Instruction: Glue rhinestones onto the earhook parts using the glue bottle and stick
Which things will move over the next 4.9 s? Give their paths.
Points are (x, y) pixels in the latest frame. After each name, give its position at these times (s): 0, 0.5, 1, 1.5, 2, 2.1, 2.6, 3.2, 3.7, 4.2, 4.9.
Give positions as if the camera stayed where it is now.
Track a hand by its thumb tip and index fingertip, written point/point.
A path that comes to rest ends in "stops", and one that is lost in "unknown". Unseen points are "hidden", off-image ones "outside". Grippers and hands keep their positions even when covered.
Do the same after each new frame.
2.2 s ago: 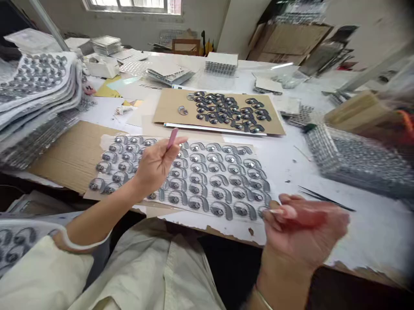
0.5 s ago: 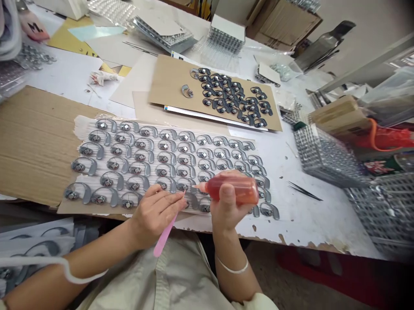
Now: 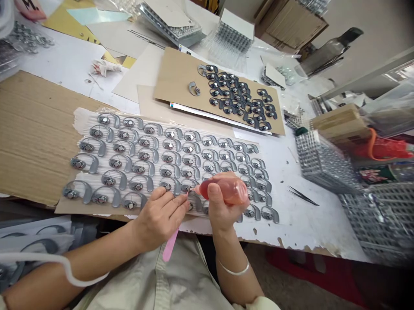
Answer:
red glue squeeze bottle: (223, 190) (219, 190) (219, 191) (219, 191) (222, 191) (223, 191) (226, 194) (229, 189) (251, 198) (229, 198) (226, 204)
pink stick tool: (174, 235) (174, 234) (173, 235) (172, 235) (172, 233) (172, 234) (169, 229) (171, 221) stops
right hand: (212, 184)/(213, 183) (205, 182)/(206, 185) (205, 183)/(205, 188) (207, 182)/(206, 187) (208, 181)/(210, 188) (208, 181)/(211, 188) (208, 184)/(211, 194) (242, 173)/(228, 175) (249, 189)/(240, 187) (214, 191)/(222, 190) (211, 194)/(219, 196)

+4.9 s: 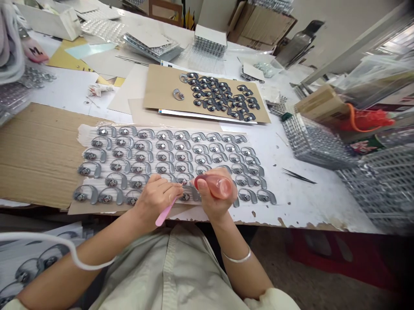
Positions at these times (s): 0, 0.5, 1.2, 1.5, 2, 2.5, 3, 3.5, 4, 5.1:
red glue squeeze bottle: (213, 185) (213, 188) (215, 189) (214, 188) (212, 190) (211, 191) (208, 192) (209, 192) (246, 185) (212, 197)
pink stick tool: (168, 208) (166, 203) (164, 193) (164, 193) (163, 190) (162, 190) (162, 189) (161, 191) (162, 227) (171, 239)
left hand: (178, 192)/(183, 193) (178, 189)/(182, 191) (179, 188)/(181, 188) (179, 188)/(181, 189) (178, 187)/(180, 189) (177, 188)/(178, 187) (178, 187)/(178, 188) (179, 189)/(178, 190) (181, 213)/(185, 213) (184, 213)/(186, 213)
right hand: (199, 179)/(206, 179) (199, 182)/(204, 181) (200, 182)/(206, 182) (199, 181)/(205, 183) (199, 184)/(203, 184) (197, 185)/(202, 184) (194, 186)/(200, 183) (195, 186)/(200, 185) (245, 180)/(243, 172) (198, 193)/(203, 190)

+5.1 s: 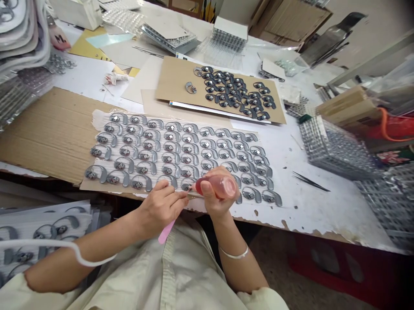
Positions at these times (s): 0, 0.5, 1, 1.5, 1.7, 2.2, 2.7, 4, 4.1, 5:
red glue squeeze bottle: (215, 186) (216, 187) (218, 186) (221, 188) (222, 189) (225, 189) (222, 189) (224, 194) (225, 194) (221, 194)
pink stick tool: (171, 222) (171, 223) (170, 221) (169, 221) (169, 221) (168, 221) (169, 219) (166, 201) (166, 199) (165, 194)
right hand: (202, 181)/(207, 179) (203, 182)/(208, 181) (205, 179)/(208, 183) (208, 181)/(213, 184) (209, 182)/(213, 185) (212, 181)/(217, 185) (208, 182)/(214, 185) (211, 185)/(215, 189) (210, 185)/(214, 189) (209, 188)/(211, 190)

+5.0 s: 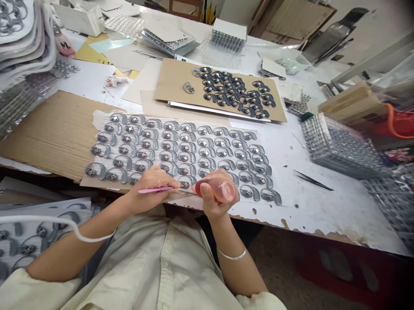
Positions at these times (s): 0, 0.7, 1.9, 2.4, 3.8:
red glue squeeze bottle: (215, 189) (212, 189) (261, 197) (247, 194) (242, 191)
pink stick tool: (160, 189) (160, 189) (188, 220) (193, 227) (193, 227)
left hand: (177, 189)/(179, 190) (178, 189)/(180, 191) (206, 207)/(212, 208) (206, 205)/(210, 205) (208, 204)/(208, 204)
right hand: (203, 183)/(205, 185) (199, 183)/(204, 185) (259, 190)/(252, 185) (232, 188)/(237, 184) (228, 185)/(231, 188)

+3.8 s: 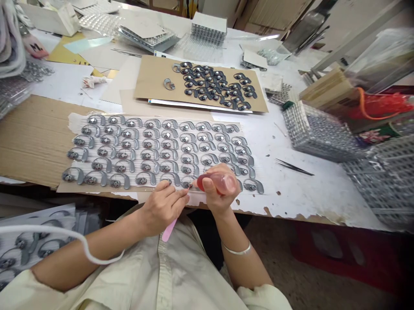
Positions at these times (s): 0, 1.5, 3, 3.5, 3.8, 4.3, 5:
red glue squeeze bottle: (216, 183) (223, 185) (222, 190) (220, 191) (217, 192) (216, 192) (268, 160)
pink stick tool: (173, 222) (171, 221) (166, 199) (165, 192) (164, 190) (163, 189) (158, 180)
left hand: (187, 198)/(188, 198) (185, 197)/(189, 198) (183, 192)/(185, 195) (182, 191)/(183, 192) (182, 191)/(182, 191) (182, 190)/(183, 191) (180, 181)/(182, 179)
right hand: (203, 177)/(206, 181) (209, 179)/(213, 182) (208, 183)/(212, 187) (207, 186)/(210, 188) (204, 187)/(207, 186) (203, 187)/(206, 186) (277, 153)/(262, 146)

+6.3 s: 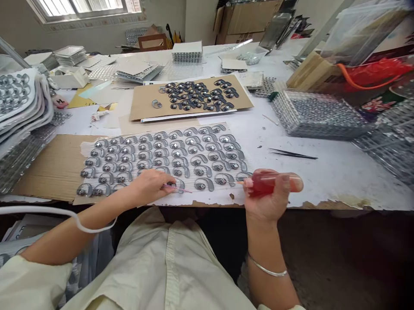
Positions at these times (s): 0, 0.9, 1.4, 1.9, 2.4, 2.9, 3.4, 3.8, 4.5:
red glue squeeze bottle: (274, 183) (234, 139) (206, 154) (195, 163) (189, 163) (189, 162) (190, 163) (190, 162) (196, 166)
pink stick tool: (169, 188) (155, 152) (155, 194) (159, 197) (161, 202) (160, 201) stops
grey earhook part: (175, 184) (184, 184) stops
left hand: (172, 187)/(174, 183) (167, 160)/(175, 154) (165, 178)/(174, 175) (170, 177)/(175, 178) stops
right hand: (287, 174)/(265, 176) (234, 130)/(231, 131) (198, 150)/(201, 153) (187, 162)/(189, 158) (181, 162)/(183, 159) (182, 161)/(183, 160) (182, 161)/(183, 161) (182, 160)/(183, 162) (188, 164)/(191, 160)

